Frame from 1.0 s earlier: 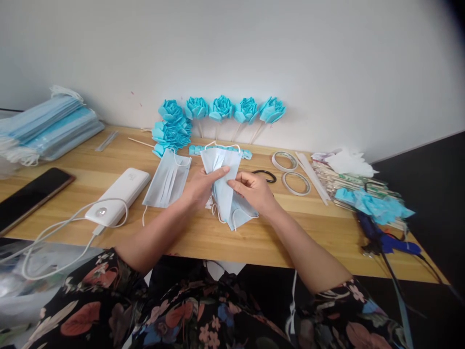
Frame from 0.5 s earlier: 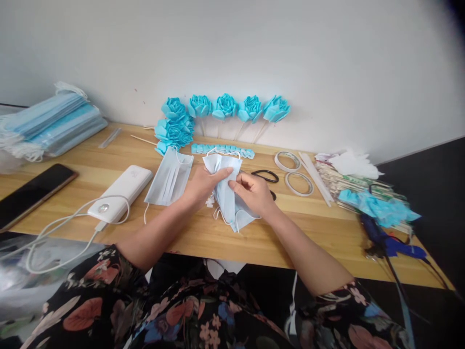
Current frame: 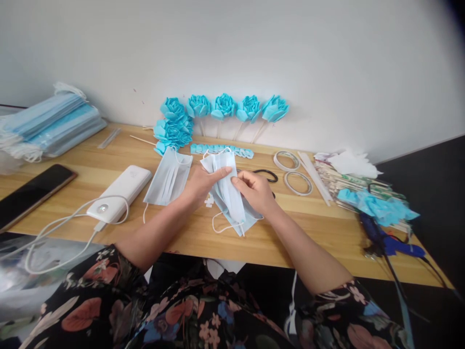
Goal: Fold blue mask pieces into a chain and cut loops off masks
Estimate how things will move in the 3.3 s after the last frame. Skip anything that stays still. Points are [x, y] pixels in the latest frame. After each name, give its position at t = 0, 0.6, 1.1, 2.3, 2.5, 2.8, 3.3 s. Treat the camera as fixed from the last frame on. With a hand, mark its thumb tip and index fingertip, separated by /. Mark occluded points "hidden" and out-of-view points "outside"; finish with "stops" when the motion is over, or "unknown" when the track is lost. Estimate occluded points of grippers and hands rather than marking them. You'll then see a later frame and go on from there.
pale blue face mask: [227, 186] [230, 191] [231, 193] [232, 201] [232, 205] [234, 205] [236, 202]
left hand: [233, 168]/[227, 161] [236, 173]/[230, 168] [230, 165]/[226, 163] [230, 172]/[231, 174] [228, 175]/[227, 179] [228, 177]/[228, 180] [226, 171]/[224, 175]

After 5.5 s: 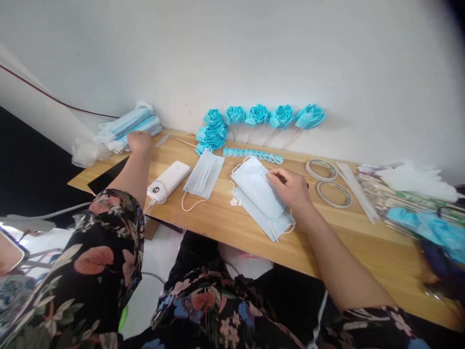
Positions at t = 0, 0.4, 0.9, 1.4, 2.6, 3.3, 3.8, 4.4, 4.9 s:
pale blue face mask: [259, 188] [259, 188] [259, 186] [273, 171] [267, 177] [229, 171] [207, 168] stops
pale blue face mask: [262, 216] [262, 216] [262, 216] [262, 216] [262, 216] [262, 216] [261, 186] [265, 172] [262, 168]
right hand: [269, 176]/[267, 178] [268, 177]/[267, 179] [269, 177]/[268, 179] [287, 164]/[283, 169] [283, 163]/[282, 170] [267, 185]/[266, 189] [268, 177]/[270, 178] [273, 173]/[273, 156] [267, 175]/[265, 164]

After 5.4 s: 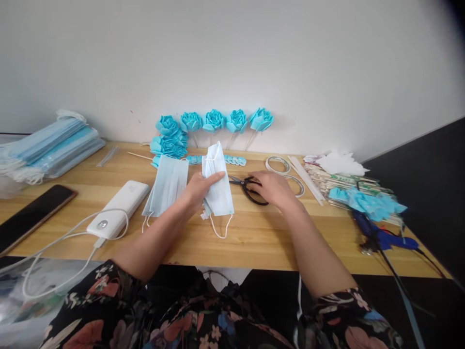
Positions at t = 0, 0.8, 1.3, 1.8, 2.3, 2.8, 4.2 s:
pale blue face mask: [217, 180] [209, 185] [200, 176] [209, 180] [207, 179] [208, 182] [203, 182]
black-handled scissors: [249, 187] [262, 172] [256, 180] [255, 183] [255, 184] [255, 185] [249, 189]
right hand: [253, 181]/[248, 176] [253, 178]/[250, 162] [247, 180]/[242, 180] [246, 184]/[238, 181] [245, 187]/[239, 183] [245, 187]/[237, 184] [241, 195]/[233, 186]

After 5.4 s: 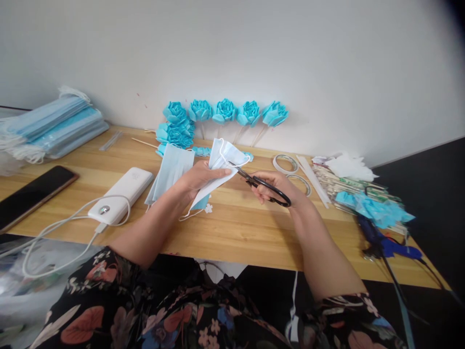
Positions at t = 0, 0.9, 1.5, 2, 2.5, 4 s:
pale blue face mask: [219, 170] [208, 163] [232, 182] [242, 200] [246, 203] [245, 203]
black-handled scissors: [260, 184] [256, 188] [278, 183] stops
left hand: [234, 171]/[227, 171] [222, 153]/[216, 156] [239, 168]/[235, 168] [236, 168]/[240, 166] [236, 171]/[236, 174] [240, 176]/[232, 181]
right hand: [252, 189]/[244, 183] [258, 191]/[250, 178] [239, 176]/[240, 183] [240, 180]/[245, 189] stops

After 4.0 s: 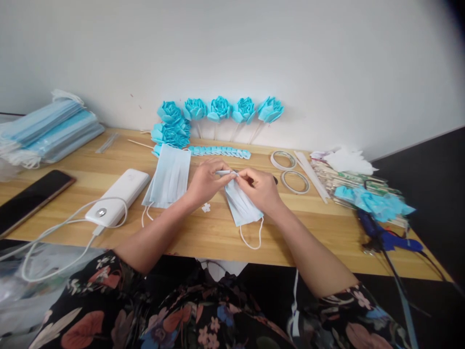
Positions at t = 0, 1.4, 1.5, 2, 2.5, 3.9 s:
pale blue face mask: [242, 201] [240, 199] [241, 193] [238, 179] stops
left hand: [236, 174]/[229, 179] [229, 170]/[227, 171] [228, 167]/[224, 171] [134, 95]/[133, 100] [87, 125]/[88, 125] [99, 114]/[109, 111]
right hand: [238, 178]/[239, 184] [239, 176]/[239, 180] [238, 176]/[238, 180] [248, 168]/[248, 173] [243, 172]/[243, 175] [246, 170]/[245, 175]

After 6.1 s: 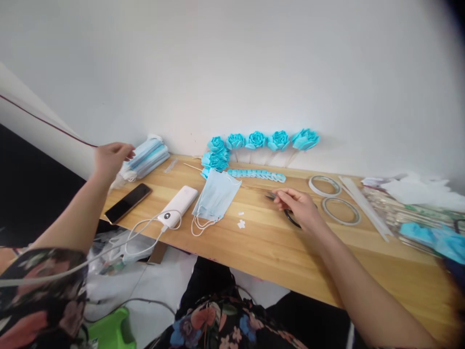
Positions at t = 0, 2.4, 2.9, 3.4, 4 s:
black-handled scissors: [284, 206] [290, 226] [290, 226] [290, 226] [292, 212]
bunch of bright blue face masks: hidden hidden [232, 260] [255, 215] [237, 152]
right hand: [275, 192]/[272, 195] [276, 203]/[271, 196] [267, 320]/[231, 255] [262, 211]/[265, 212] [297, 216]/[294, 205]

